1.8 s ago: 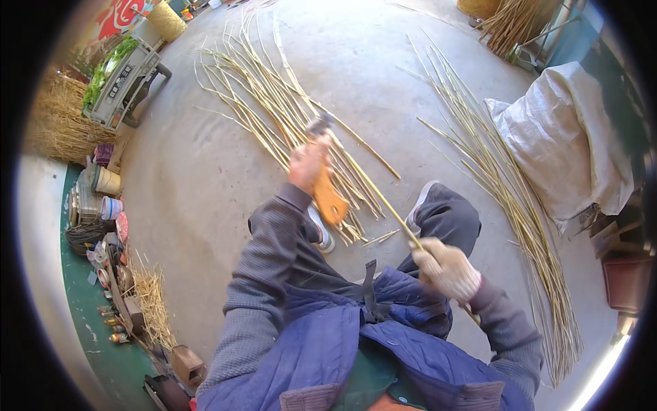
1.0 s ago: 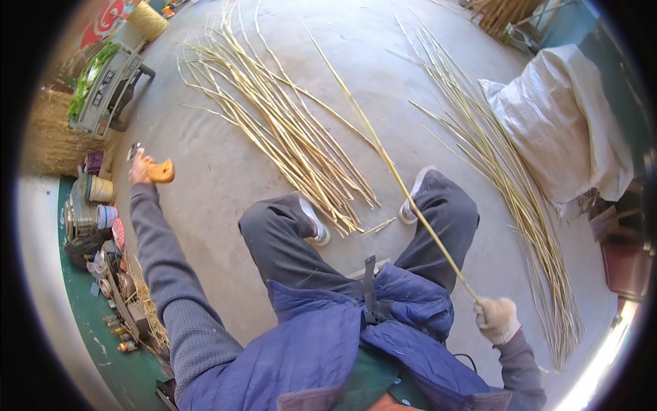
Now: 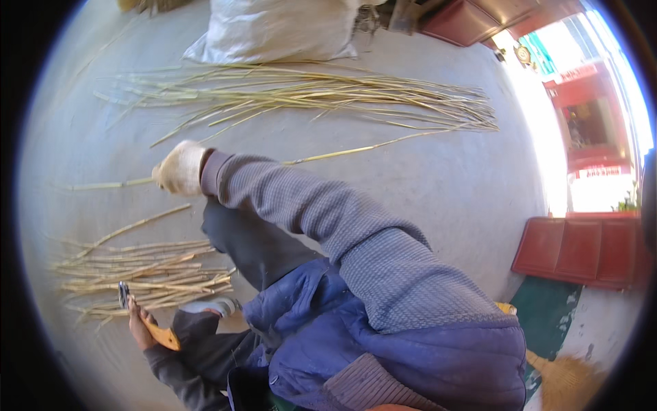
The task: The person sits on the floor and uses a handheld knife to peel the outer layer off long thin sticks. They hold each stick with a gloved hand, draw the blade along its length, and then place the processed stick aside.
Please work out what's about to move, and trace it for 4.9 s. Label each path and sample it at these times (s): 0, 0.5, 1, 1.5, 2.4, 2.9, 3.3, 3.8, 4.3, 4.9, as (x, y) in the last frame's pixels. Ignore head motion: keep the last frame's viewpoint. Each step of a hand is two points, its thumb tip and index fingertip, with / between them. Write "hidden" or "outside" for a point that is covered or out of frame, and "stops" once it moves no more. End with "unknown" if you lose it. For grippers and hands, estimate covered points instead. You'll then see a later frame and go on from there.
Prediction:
wooden-handled peeling knife: (146, 322) (155, 327) (151, 342) (149, 338) (165, 339) (233, 380) (234, 374) (233, 371) (234, 370) (223, 372)
long thin stick: hidden hidden (96, 273) (95, 266) (110, 404) (94, 327) (95, 296) (104, 325) (128, 256) (127, 235)
left hand: (129, 302)/(131, 296) (133, 309)/(141, 306) (141, 329)/(149, 324) (140, 324)/(151, 320) (140, 326)/(148, 326) (232, 371)/(229, 362) (239, 367)/(232, 363) (237, 364)/(229, 359) (242, 361)/(229, 366) (232, 366)/(220, 367)
right hand: (176, 183)/(172, 178) (147, 83)/(155, 74) (199, 232)/(203, 227) (199, 236)/(202, 231) (179, 304)/(189, 299) (144, 345)/(148, 340) (131, 346)/(133, 340) (165, 358)/(170, 351) (70, 279)/(81, 302) unknown

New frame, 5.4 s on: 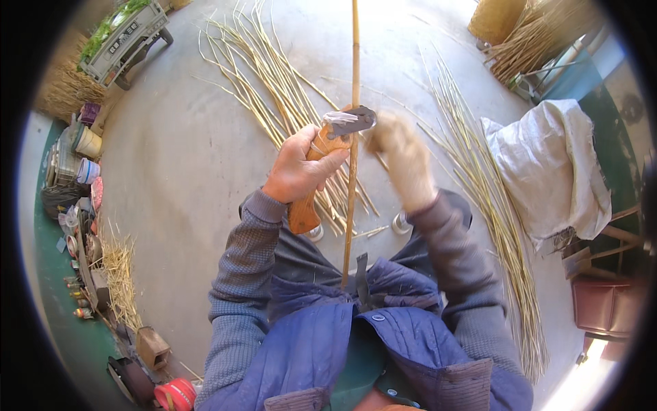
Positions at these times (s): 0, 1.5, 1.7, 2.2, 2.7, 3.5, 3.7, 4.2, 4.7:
wooden-handled peeling knife: (318, 162) (265, 124) (292, 138) (274, 141) (342, 182) (325, 171) (266, 150) (138, 158) (227, 148)
long thin stick: (355, 87) (341, 164) (369, 177) (347, 178) (372, 166) (373, 176) (354, 187) (408, 190) (476, 212)
left hand: (345, 152)/(335, 147) (264, 89)/(269, 99) (298, 101)/(300, 111) (274, 106)/(278, 118) (348, 145)/(348, 150) (325, 133)/(328, 140) (262, 116)/(268, 127) (130, 136)/(132, 140) (234, 119)/(236, 124)
right hand: (380, 121)/(373, 113) (430, 275)/(429, 269) (426, 259)/(422, 251) (419, 271)/(416, 263) (396, 201)/(394, 202) (393, 208)/(396, 208) (412, 257)/(407, 254) (486, 288)/(484, 285) (486, 236)/(488, 235)

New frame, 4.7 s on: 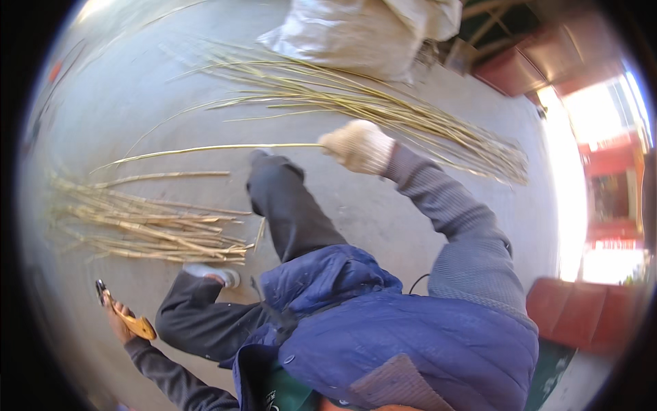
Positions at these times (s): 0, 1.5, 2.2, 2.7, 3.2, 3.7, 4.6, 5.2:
wooden-handled peeling knife: (123, 314) (163, 256) (143, 275) (141, 276) (147, 274) (149, 276) (163, 296) (243, 345)
long thin stick: hidden hidden hidden (166, 211) (163, 214) (160, 211) (108, 218) (129, 229)
left hand: (103, 295)/(108, 294) (166, 235)/(162, 239) (145, 265)/(142, 262) (143, 269)/(144, 271) (150, 266)/(149, 269) (152, 266)/(152, 273) (154, 277)/(156, 276) (256, 341)/(240, 334)
right hand: (332, 153)/(332, 149) (147, 220)/(152, 215) (213, 205)/(218, 204) (198, 217)/(200, 215) (200, 222)/(203, 222) (202, 220)/(204, 219) (148, 240)/(153, 242) (95, 215)/(98, 218)

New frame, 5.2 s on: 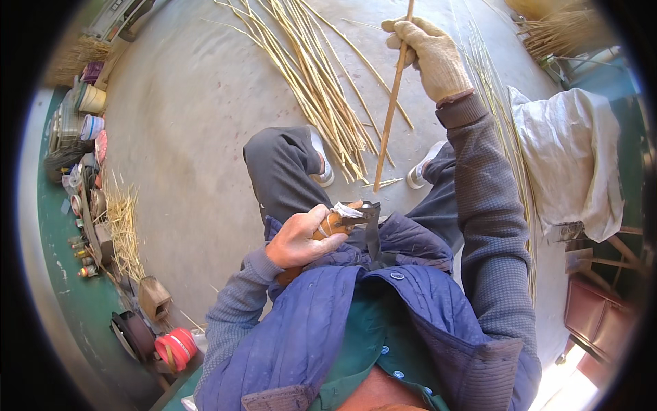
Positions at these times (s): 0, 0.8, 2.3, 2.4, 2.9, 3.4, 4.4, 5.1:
wooden-handled peeling knife: (324, 228) (323, 217) (355, 104) (357, 103) (278, 55) (351, 110) (343, 107) (328, 106)
long thin stick: (400, 67) (406, 90) outside outside (334, 83) (380, 89) (398, 121) (384, 136)
left hand: (342, 239)/(335, 219) (341, 224)/(324, 211) (379, 85)/(368, 82) (380, 83)/(371, 83) (287, 12)/(290, 19) (360, 66)/(359, 74) (353, 64)/(352, 72) (337, 66)/(336, 75)
right hand: (403, 25)/(387, 26) (416, 49)/(402, 49) (380, 114)/(371, 113) (381, 111)/(377, 108) (429, 211)/(428, 207) (417, 167)/(415, 163) (446, 216)/(441, 207) (429, 220)/(430, 213)

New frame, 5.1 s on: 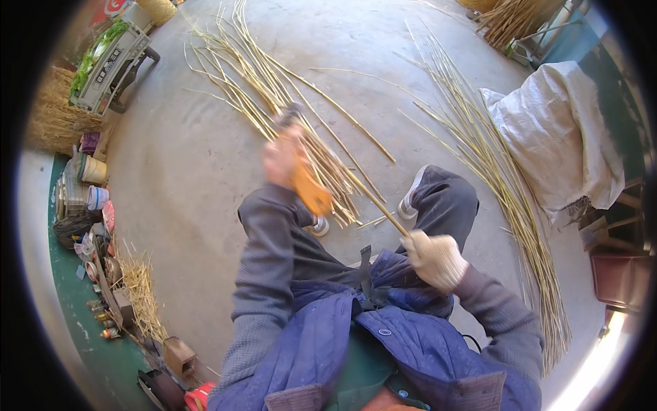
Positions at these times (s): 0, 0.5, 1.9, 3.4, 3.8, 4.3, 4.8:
wooden-handled peeling knife: (298, 166) (323, 178) (256, 152) (214, 141) (189, 154) (277, 158) (293, 163)
long thin stick: (354, 182) (361, 166) (364, 210) (353, 210) (407, 194) (482, 202) (474, 171)
left hand: (297, 128)/(299, 136) (330, 141)/(330, 145) (259, 115)/(261, 124) (209, 110)/(214, 119) (186, 123)/(187, 131) (292, 128)/(293, 133) (310, 138)/(314, 138)
right hand: (413, 251)/(414, 244) (400, 221)/(400, 220) (439, 288)/(434, 283) (443, 288)/(441, 288) (475, 265)/(474, 261) (473, 193)/(471, 188) (461, 159)/(458, 156)

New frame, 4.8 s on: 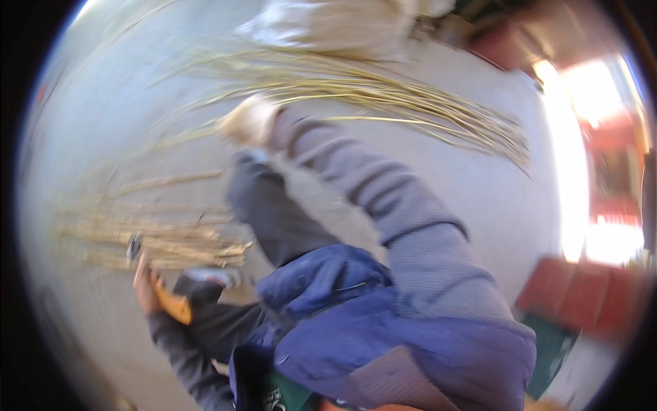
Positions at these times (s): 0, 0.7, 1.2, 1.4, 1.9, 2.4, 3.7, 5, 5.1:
wooden-handled peeling knife: (157, 288) (167, 274) (143, 300) (140, 305) (140, 296) (146, 296) (232, 341) (239, 332) (241, 333)
long thin stick: (152, 214) (152, 214) (152, 214) (152, 214) (138, 213) (100, 242) (111, 209) (124, 224) (144, 169)
left hand: (143, 260)/(145, 254) (174, 261)/(167, 255) (131, 283)/(136, 276) (131, 294)/(137, 288) (137, 285)/(138, 278) (126, 277)/(134, 277) (244, 335)/(226, 329) (252, 326)/(231, 326) (253, 326)/(233, 328)
right hand: (240, 130)/(237, 129) (147, 248)/(151, 241) (189, 200)/(194, 203) (226, 211)/(232, 203) (227, 211)/(230, 208) (154, 248)/(166, 250) (110, 298)/(121, 296) (117, 284)/(111, 293) (48, 211)/(53, 239)

